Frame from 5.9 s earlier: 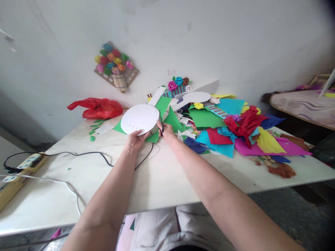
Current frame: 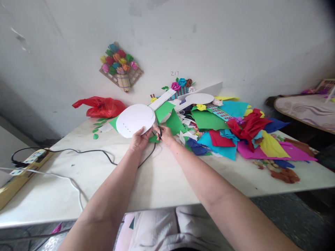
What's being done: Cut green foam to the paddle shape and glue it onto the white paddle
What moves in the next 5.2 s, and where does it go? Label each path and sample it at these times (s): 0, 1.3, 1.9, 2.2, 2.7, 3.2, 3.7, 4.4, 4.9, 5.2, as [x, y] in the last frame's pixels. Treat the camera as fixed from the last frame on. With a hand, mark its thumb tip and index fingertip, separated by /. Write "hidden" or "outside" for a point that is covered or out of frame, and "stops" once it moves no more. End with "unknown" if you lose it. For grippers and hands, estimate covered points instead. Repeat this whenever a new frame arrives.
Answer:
black-handled scissors: [159, 130] [158, 130] [158, 130] [158, 130] [157, 129] [158, 129] [159, 130] [162, 125] stops
right hand: [153, 125]/[157, 132] [152, 125]/[156, 132] [151, 125]/[155, 131] [152, 125]/[156, 131] [151, 126]/[155, 132] [150, 126]/[155, 132] [152, 126]/[155, 131] [158, 121]/[160, 129] stops

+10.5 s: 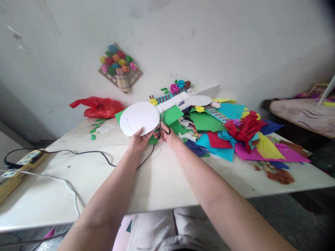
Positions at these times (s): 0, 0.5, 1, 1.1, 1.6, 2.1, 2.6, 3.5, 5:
white paddle with green foam sheet: [141, 119] [140, 118] [138, 118] [139, 119] [138, 118] [145, 117] [149, 116] [149, 118] [141, 126]
left hand: [144, 129]/[144, 123] [144, 129]/[143, 123] [143, 127]/[139, 122] [142, 127]/[139, 123] [143, 127]/[142, 123] [143, 125]/[147, 122] [137, 128]/[136, 124] [134, 128]/[132, 124] [129, 127]/[129, 125]
right hand: [162, 121]/[157, 129] [160, 123]/[157, 129] [152, 130]/[155, 128] [152, 129]/[154, 128] [151, 129]/[153, 129] [156, 125]/[159, 127] [159, 124]/[160, 126] [159, 124]/[161, 126] [160, 127]/[164, 128]

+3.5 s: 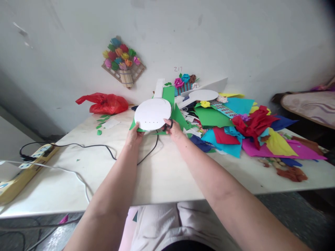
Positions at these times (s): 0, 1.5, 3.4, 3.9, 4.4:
white paddle with green foam sheet: [153, 113] [146, 121] [148, 125] [154, 126] [155, 124]
black-handled scissors: [170, 123] [170, 122] [175, 120] [175, 122] [178, 120]
right hand: [164, 120]/[165, 121] [164, 122]/[168, 123] [170, 120]/[172, 121] [171, 119]/[174, 120] [173, 118]/[176, 118]

